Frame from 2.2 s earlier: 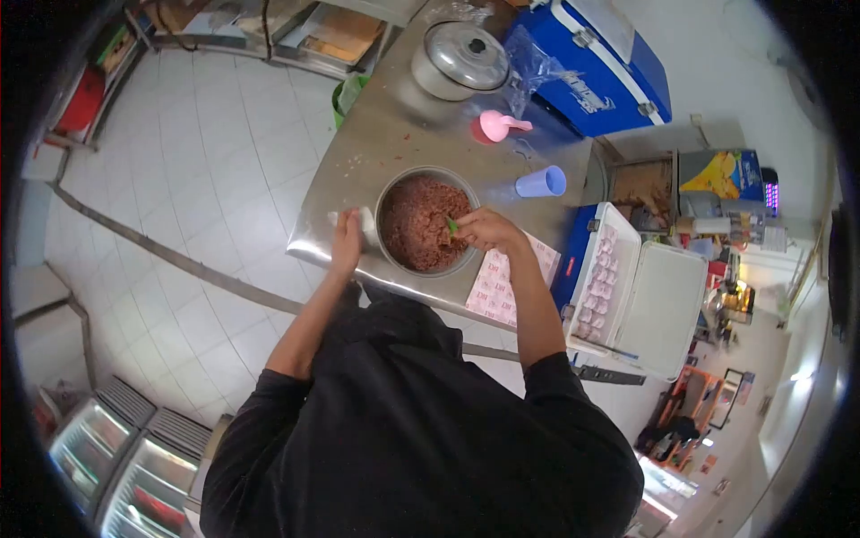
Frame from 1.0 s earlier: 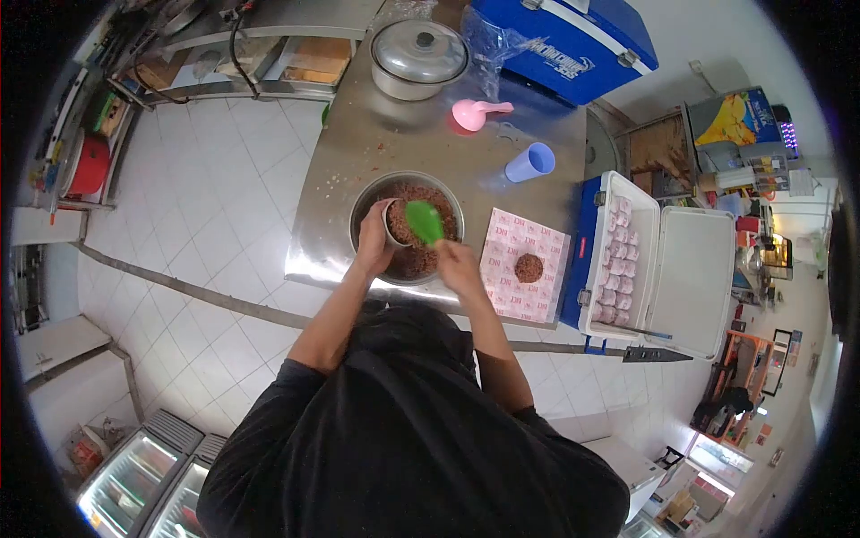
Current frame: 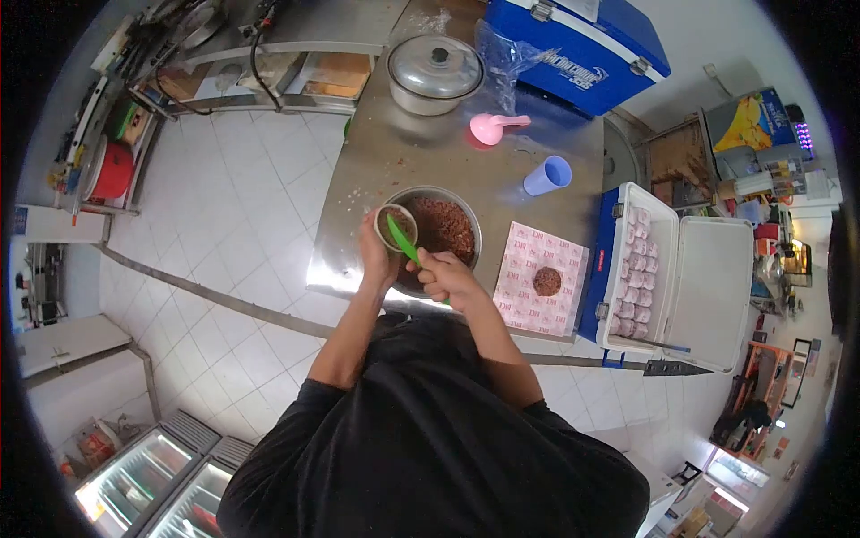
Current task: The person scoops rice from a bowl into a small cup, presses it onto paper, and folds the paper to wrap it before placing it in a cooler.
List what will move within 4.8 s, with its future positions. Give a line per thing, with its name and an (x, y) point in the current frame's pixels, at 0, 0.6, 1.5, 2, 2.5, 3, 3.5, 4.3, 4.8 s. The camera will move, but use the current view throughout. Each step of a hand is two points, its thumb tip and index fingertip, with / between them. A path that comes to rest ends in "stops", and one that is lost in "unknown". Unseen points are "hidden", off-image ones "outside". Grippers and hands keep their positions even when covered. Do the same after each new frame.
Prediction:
green plastic rice scoop: (402, 238) (427, 273) (444, 231) stops
small white cup: (395, 227) (365, 237) (485, 239) (492, 238) stops
metal bowl of red rice: (430, 238) (430, 238) (416, 237) (406, 224) stops
left hand: (373, 215)/(388, 209) (341, 226)/(361, 217) (388, 272)/(365, 257) (492, 303)/(484, 295) (534, 318)/(535, 297) (539, 321)/(539, 301) (559, 282)/(559, 277) (546, 301)/(555, 283) (552, 299)/(556, 282)
right hand: (421, 248)/(411, 268) (406, 269)/(444, 227) (475, 254)/(507, 219) (567, 292)/(572, 282) (556, 323)/(562, 309) (554, 312)/(557, 310) (572, 286)/(572, 284) (567, 258)/(573, 244) (573, 267)/(572, 263)

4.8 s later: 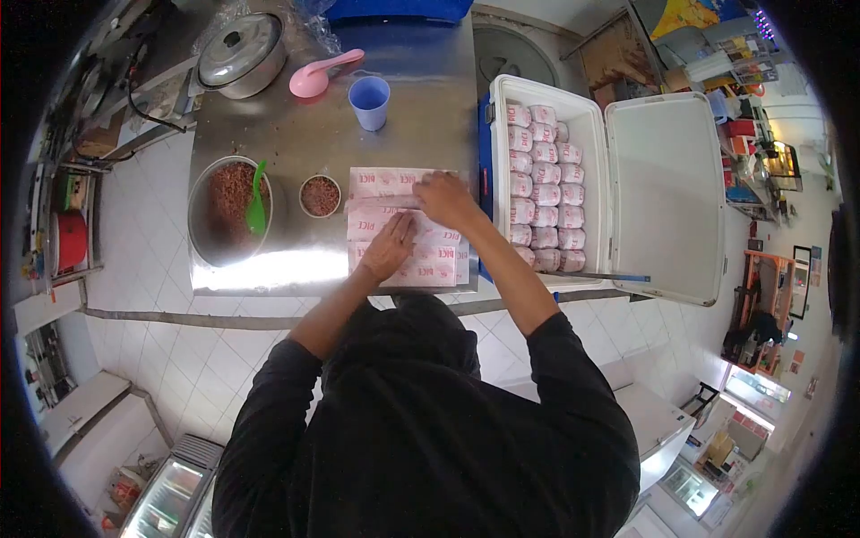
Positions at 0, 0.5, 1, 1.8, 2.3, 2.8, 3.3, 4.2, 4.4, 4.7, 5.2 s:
small white cup: (320, 195) (320, 195) (320, 195) (320, 195) (320, 195) (320, 195) (320, 195) (320, 203) (353, 238) (407, 227) (312, 284)
pink printed wrapping paper: (406, 215) (407, 228) (411, 216) (407, 221) (454, 236) (560, 175) (561, 136) stops
left hand: (411, 245)/(412, 224) (401, 250)/(407, 232) (388, 223)/(385, 218) (384, 224)/(392, 213) (445, 216)/(452, 227) (548, 174)/(537, 159) (402, 238)/(395, 228) (292, 233)/(306, 229) (328, 219)/(358, 220) (428, 238)/(421, 210) (306, 274)/(304, 266)
right hand: (424, 200)/(424, 196) (423, 250)/(423, 235) (440, 223)/(442, 218) (395, 223)/(420, 217) (444, 247)/(471, 225) (572, 183)/(579, 160) (561, 137)/(559, 129) (311, 226)/(337, 182) (342, 265)/(364, 210) (438, 292)/(488, 267) (407, 274)/(410, 267)

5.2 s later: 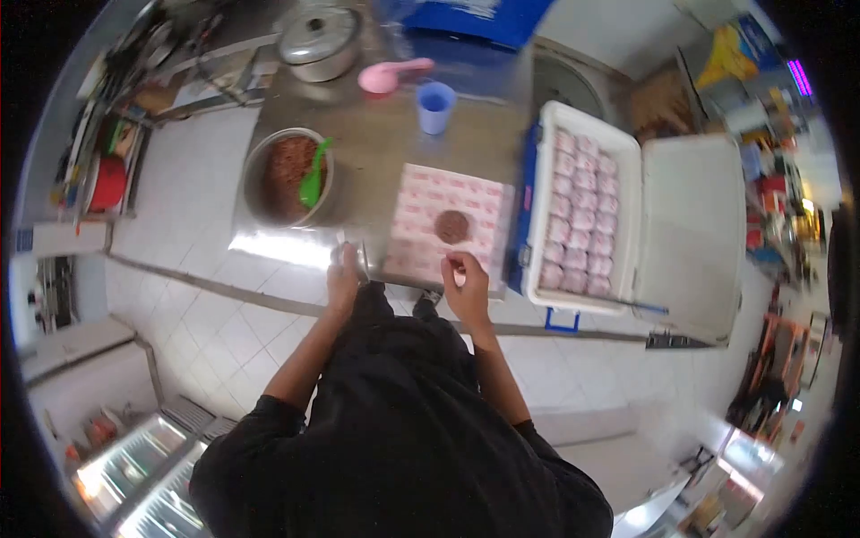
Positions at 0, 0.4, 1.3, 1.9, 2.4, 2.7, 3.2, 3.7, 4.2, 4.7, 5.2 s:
green plastic rice scoop: (313, 182) (310, 185) (301, 162) (303, 155) (298, 146) (297, 183) (320, 156) (307, 173) (307, 184) (325, 196) (327, 195)
small white cup: (351, 261) (273, 263) (255, 220) (260, 220) (266, 227) (268, 224) (268, 224) (269, 224) (268, 228) (281, 234) (275, 233)
left hand: (349, 247)/(347, 243) (250, 260)/(267, 254) (252, 213)/(249, 207) (252, 212)/(256, 209) (260, 215)/(265, 217) (263, 213)/(266, 214) (262, 213)/(265, 213) (262, 212)/(268, 214) (251, 208)/(272, 222) (263, 211)/(286, 221) (256, 209)/(280, 223)
right hand: (446, 262)/(450, 256) (311, 144)/(308, 140) (278, 166)/(288, 166) (279, 169)/(288, 170) (278, 155)/(287, 145) (272, 204)/(280, 191) (294, 165)/(305, 165) (282, 182)/(293, 187) (287, 185)/(294, 185) (311, 190)/(314, 191) (307, 188)/(313, 184)

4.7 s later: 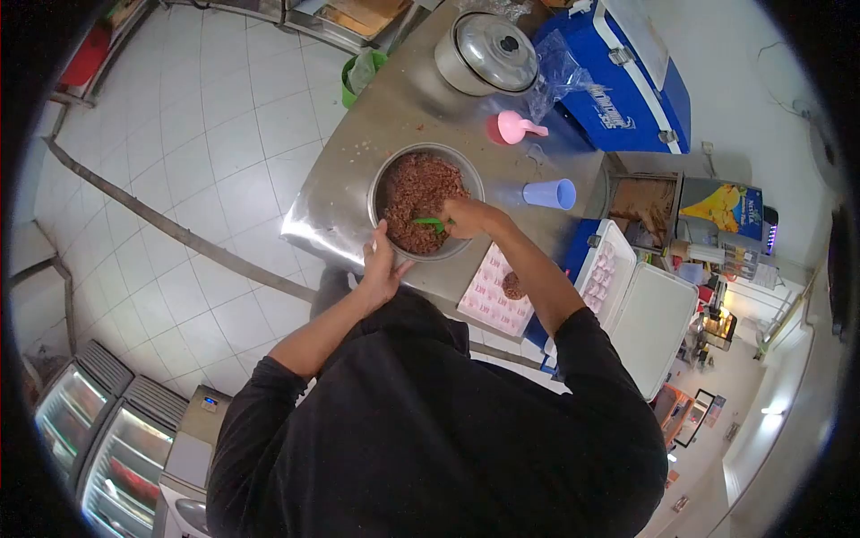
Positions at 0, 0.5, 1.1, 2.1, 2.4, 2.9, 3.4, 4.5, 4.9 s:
green plastic rice scoop: (430, 222) (439, 226) (458, 196) (421, 228) (423, 240) (438, 209) (449, 209) (435, 216) (428, 220)
small white cup: (375, 246) (375, 247) (408, 222) (381, 209) (365, 248) (435, 212) (439, 199) (461, 230) (493, 221)
left hand: (382, 224)/(380, 231) (384, 223)/(380, 235) (388, 199)/(396, 200) (366, 190)/(393, 190) (346, 228)/(373, 227) (424, 187)/(439, 190) (428, 177)/(444, 179) (442, 198)/(463, 202) (445, 249)/(432, 237)
right hand: (450, 228)/(447, 227) (453, 228)/(457, 226) (467, 202)/(464, 202) (456, 244)/(450, 233) (453, 240)/(445, 240) (463, 248)/(465, 218) (472, 234)/(464, 243) (445, 257)/(505, 208) (483, 231)/(523, 213)

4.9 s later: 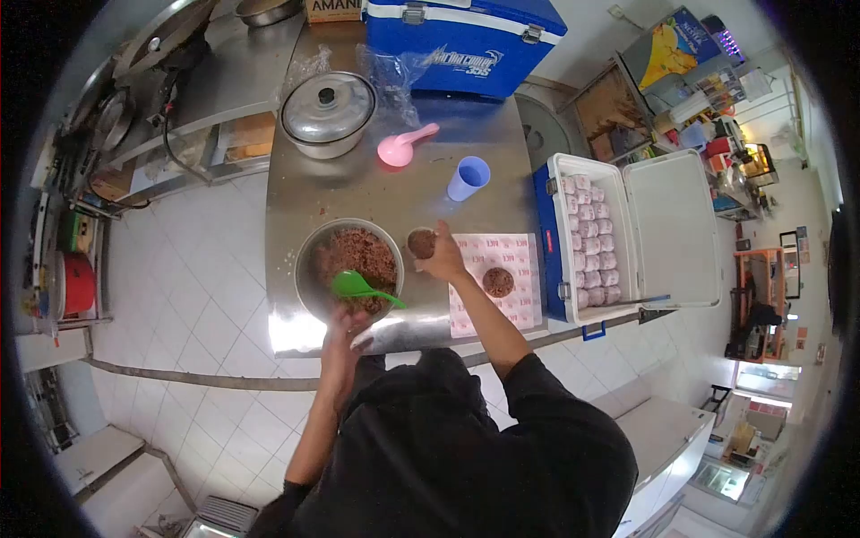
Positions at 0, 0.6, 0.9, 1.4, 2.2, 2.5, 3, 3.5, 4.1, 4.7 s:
left hand: (341, 315)/(346, 305) (442, 330)/(445, 326) (480, 303)/(472, 296) (492, 314)/(483, 300) (502, 309)/(490, 302) (491, 292)/(489, 286) (513, 311)/(517, 295) (507, 301)/(511, 281) stops
right hand: (416, 260)/(445, 218) (454, 221)/(451, 211) (532, 302)/(524, 290) (518, 308)/(521, 302) (526, 301)/(519, 297) (529, 295)/(527, 285) (523, 272)/(523, 267) (517, 249)/(516, 242) (508, 250)/(506, 238) (513, 252)/(513, 242)

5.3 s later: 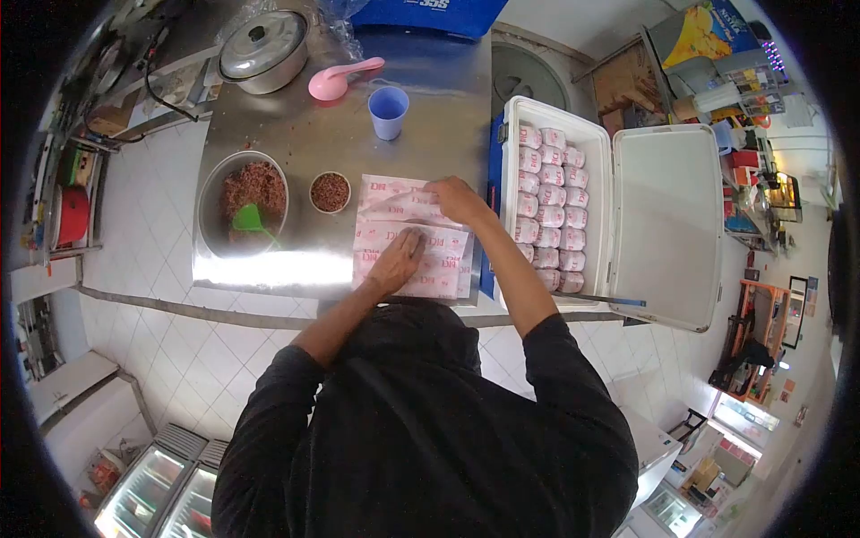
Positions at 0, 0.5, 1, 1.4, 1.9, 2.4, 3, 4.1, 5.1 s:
pink printed wrapping paper: (413, 225) (414, 228) (413, 236) (414, 230) (419, 231) (414, 236) (428, 243) (600, 139) (596, 138)
left hand: (414, 259)/(421, 236) (417, 257)/(420, 235) (392, 267)/(396, 254) (397, 256)/(402, 240) (400, 214)/(404, 205) (400, 251)/(399, 228) (428, 239)/(433, 241) (589, 171)/(584, 154) (476, 255)/(478, 240)
right hand: (433, 201)/(429, 197) (429, 235)/(428, 228) (426, 258)/(426, 247) (434, 259)/(433, 248) (441, 217)/(441, 207) (405, 252)/(432, 229) (422, 261)/(443, 237) (594, 146)/(592, 138) (585, 183)/(585, 177)

